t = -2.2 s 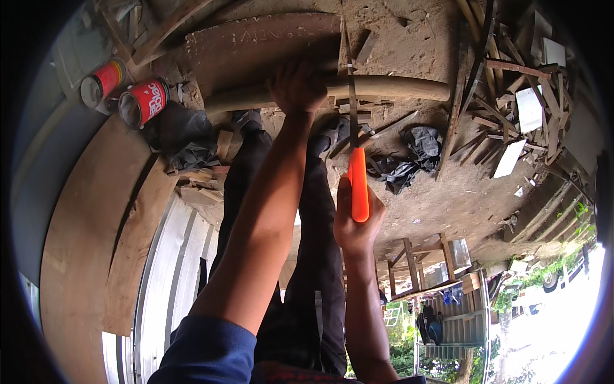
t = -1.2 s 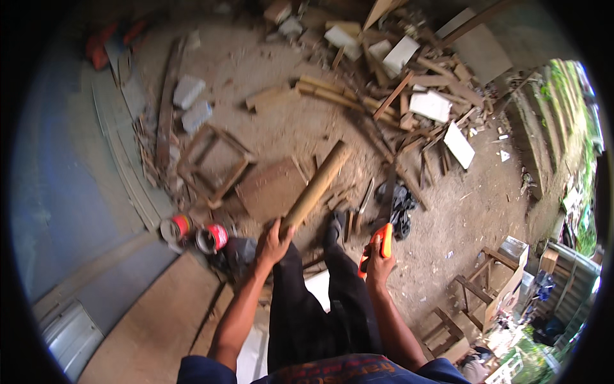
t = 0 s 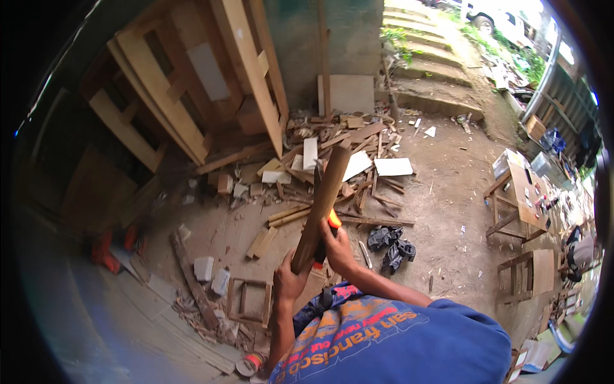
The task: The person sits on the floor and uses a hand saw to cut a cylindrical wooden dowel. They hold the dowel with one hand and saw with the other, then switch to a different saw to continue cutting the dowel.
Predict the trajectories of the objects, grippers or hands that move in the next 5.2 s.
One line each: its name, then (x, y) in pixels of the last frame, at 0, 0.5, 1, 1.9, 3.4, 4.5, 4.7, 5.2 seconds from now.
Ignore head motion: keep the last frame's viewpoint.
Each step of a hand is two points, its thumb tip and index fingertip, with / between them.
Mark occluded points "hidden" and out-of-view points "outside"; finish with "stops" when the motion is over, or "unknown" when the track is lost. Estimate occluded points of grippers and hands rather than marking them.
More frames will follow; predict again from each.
long bamboo pole: (313, 230) (306, 243) (323, 243) (323, 258) (313, 277) (316, 277) stops
hand saw with orange handle: (324, 217) (329, 217) (339, 219) (350, 234) (347, 280) (343, 279) (344, 280) (337, 278)
left hand: (314, 260)/(301, 249) (315, 257)/(296, 247) (318, 264)/(312, 256) (326, 292)/(310, 283) (300, 280)/(294, 283) (309, 279)/(309, 284) stops
right hand: (324, 221)/(315, 223) (332, 214)/(324, 217) (338, 222)/(332, 228) (342, 245)/(340, 249) (356, 290)/(356, 287) (351, 287)/(355, 286) (352, 288)/(356, 287) (344, 288)/(349, 285)

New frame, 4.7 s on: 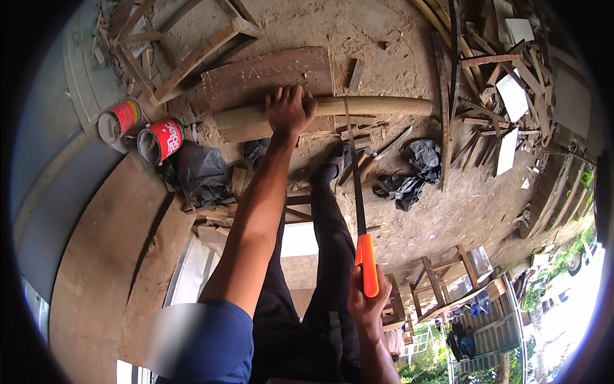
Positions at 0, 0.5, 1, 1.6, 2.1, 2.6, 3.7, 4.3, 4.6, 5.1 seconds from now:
hand saw with orange handle: (361, 219) (360, 209) (361, 174) (352, 147) (353, 145) (359, 161) (357, 134) (355, 138) (353, 163) (354, 161)
left hand: (307, 95)/(300, 96) (304, 98)/(300, 93) (307, 107)/(299, 92) (306, 100)/(295, 86) (306, 92)/(290, 76) (305, 99)/(290, 85) (304, 95)/(290, 83) (301, 88)/(288, 76) (303, 96)/(293, 79) (312, 95)/(305, 89)
right hand: (353, 268)/(359, 274) (347, 263)/(359, 269) (352, 230)/(362, 244) (339, 182)/(347, 190) (343, 188)/(347, 202) (357, 213)/(361, 229) (356, 185)/(357, 199) (350, 185)/(353, 196) (345, 203)/(350, 214) (344, 203)/(348, 215)

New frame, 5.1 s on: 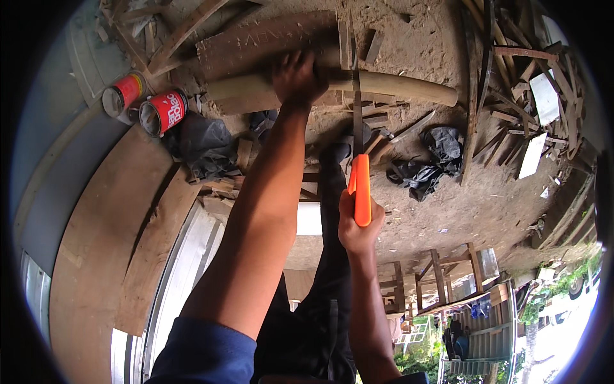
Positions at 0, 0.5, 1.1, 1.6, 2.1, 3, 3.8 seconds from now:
long bamboo pole: (333, 81) (333, 83) (335, 85) (332, 86) (334, 86) (327, 89) (319, 84)
hand saw with orange handle: (359, 144) (357, 187) (361, 107) (355, 165) (356, 193) (383, 166) (408, 100)
left hand: (318, 66)/(311, 59) (316, 69)/(313, 60) (321, 75)/(314, 63) (323, 74)/(316, 64) (319, 69)/(314, 61) (323, 81)/(318, 72) (331, 74)/(321, 73)
right hand: (343, 193)/(346, 207) (341, 237)/(346, 252) (349, 178)/(346, 196) (338, 210)/(342, 226) (340, 236)/(342, 245) (354, 228)/(349, 241) (407, 155)/(397, 172)

